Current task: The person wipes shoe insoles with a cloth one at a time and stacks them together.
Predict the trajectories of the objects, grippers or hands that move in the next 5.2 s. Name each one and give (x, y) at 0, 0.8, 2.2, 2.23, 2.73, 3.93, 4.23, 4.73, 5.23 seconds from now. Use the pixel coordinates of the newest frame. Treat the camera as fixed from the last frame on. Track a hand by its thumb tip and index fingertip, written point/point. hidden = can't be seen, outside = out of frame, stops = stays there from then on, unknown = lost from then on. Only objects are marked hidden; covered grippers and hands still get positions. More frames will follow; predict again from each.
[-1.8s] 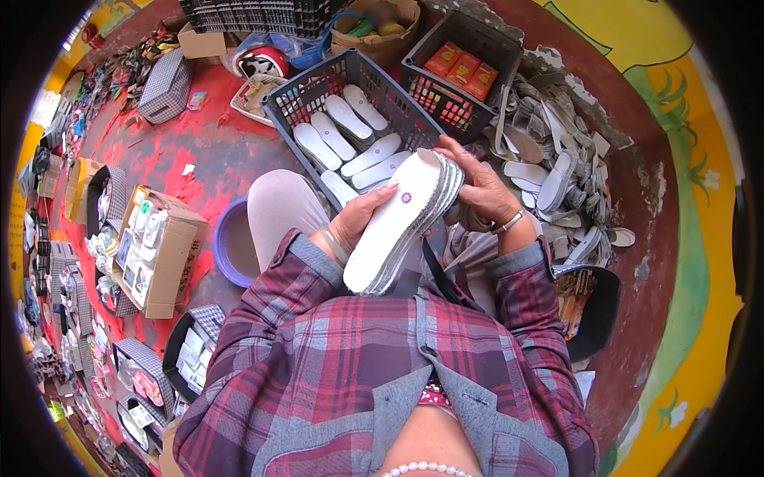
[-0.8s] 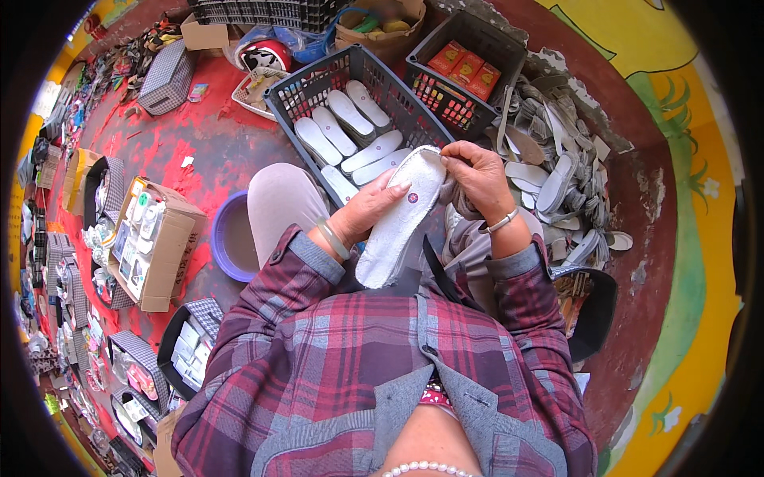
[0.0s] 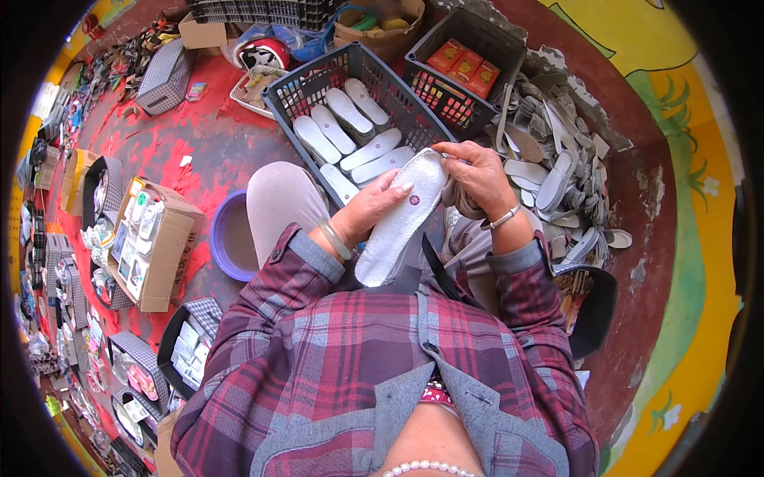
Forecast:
stack of white insoles with purple sticker: (401, 217) (401, 214) (439, 195) (437, 188) (323, 115) (332, 133) (332, 134) (338, 129) (334, 124)
grey wiping cloth: (462, 198) (447, 235) (502, 186) (499, 181) (487, 174) (446, 160) (447, 163) (491, 172) (556, 196)
left hand: (411, 185)/(419, 176) (402, 175)/(411, 161) (437, 197)/(447, 184) (434, 188)/(443, 177) (316, 113)/(317, 113) (330, 134)/(321, 135) (329, 135)/(317, 136) (320, 98)/(319, 101) (383, 79)/(392, 82)
right hand: (447, 164)/(436, 150) (426, 180)/(425, 160) (481, 146)/(470, 139) (481, 139)/(471, 133) (478, 140)/(470, 136) (456, 152)/(454, 148) (458, 157)/(453, 151) (478, 131)/(467, 137) (562, 171)/(559, 165)

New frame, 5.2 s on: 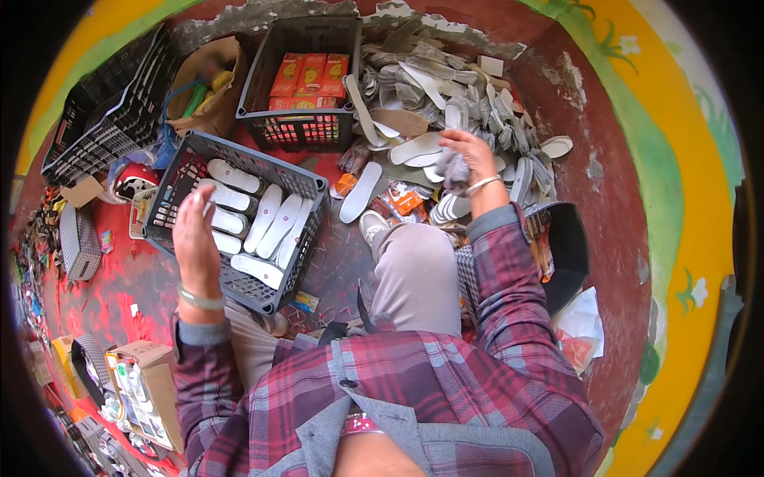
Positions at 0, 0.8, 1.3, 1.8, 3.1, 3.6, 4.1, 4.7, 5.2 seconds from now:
string-tied bundle of white insoles: (455, 122) (452, 133) (415, 126) (274, 278) (287, 292) (292, 295) stops
grey wiping cloth: (452, 169) (440, 167) (433, 166) (352, 316) (343, 316) (339, 320) (337, 307) (344, 310) (343, 314)
left hand: (194, 196)/(206, 188) (220, 204)/(230, 207) (243, 203)/(256, 214) (255, 286)/(273, 256) (280, 312)/(280, 278) (289, 310)/(291, 281) (281, 299)/(291, 276) (291, 301)/(297, 276) (285, 304)/(292, 280)
right hand: (444, 139)/(439, 132) (450, 148)/(468, 143) (424, 133)/(420, 138) (299, 291)/(301, 271) (297, 294)/(305, 288) (302, 278)/(304, 277) (298, 266)/(305, 268) (307, 269)/(317, 282) (307, 268)/(316, 284)

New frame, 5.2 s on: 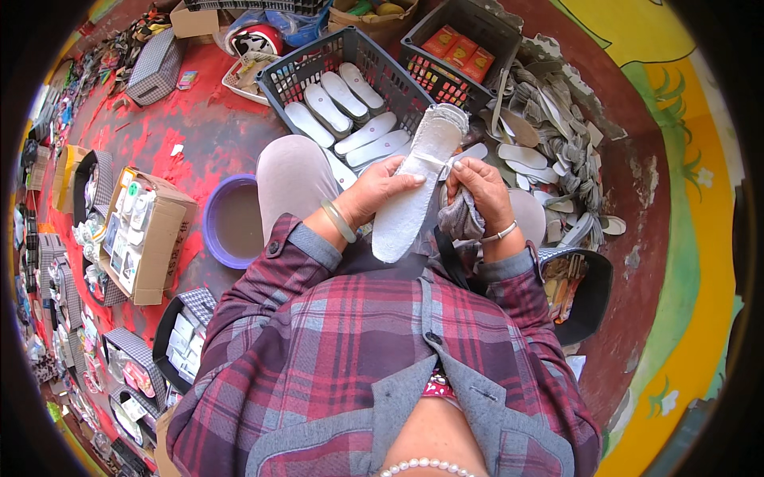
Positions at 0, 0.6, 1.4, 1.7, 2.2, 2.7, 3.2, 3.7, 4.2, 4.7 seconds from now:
grey wiping cloth: (460, 216) (455, 222) (470, 214) (468, 219) (457, 213) (455, 207) (453, 218) (450, 202) (446, 211) (465, 208)
right hand: (458, 162)/(453, 179) (443, 175)/(451, 159) (485, 158)/(486, 157) (463, 177)/(461, 184) (443, 167)/(446, 171) (460, 154)/(450, 163) (444, 169)/(447, 163) (452, 161)/(450, 159) (444, 165)/(439, 173) (476, 160)/(471, 170)

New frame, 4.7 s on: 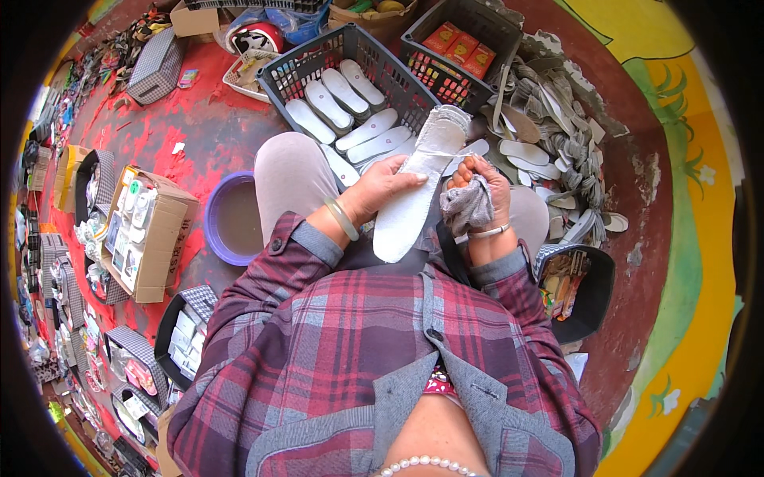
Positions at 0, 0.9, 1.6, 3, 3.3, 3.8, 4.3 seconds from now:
grey wiping cloth: (467, 204) (460, 221) (456, 221) (464, 207) (464, 208) (459, 219) (452, 223)
right hand: (478, 155)/(472, 166) (445, 169)/(444, 163) (442, 166)/(444, 166) (463, 165)/(462, 164) (464, 161)/(463, 154) (457, 163)/(461, 156) (439, 170)/(444, 166)

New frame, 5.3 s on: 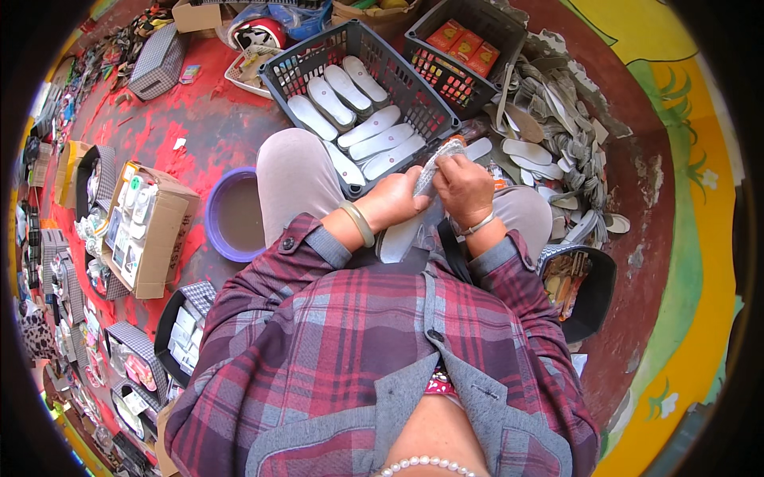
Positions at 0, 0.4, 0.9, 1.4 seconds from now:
string-tied bundle of white insoles: (419, 198) (422, 199) (412, 173) (416, 186)
left hand: (426, 200)/(418, 176) (426, 201)/(420, 177) (412, 153)/(428, 154) (421, 168)/(437, 168)
right hand: (440, 170)/(439, 160) (450, 163)/(451, 156) (449, 156)/(453, 142) (463, 158)/(467, 153)

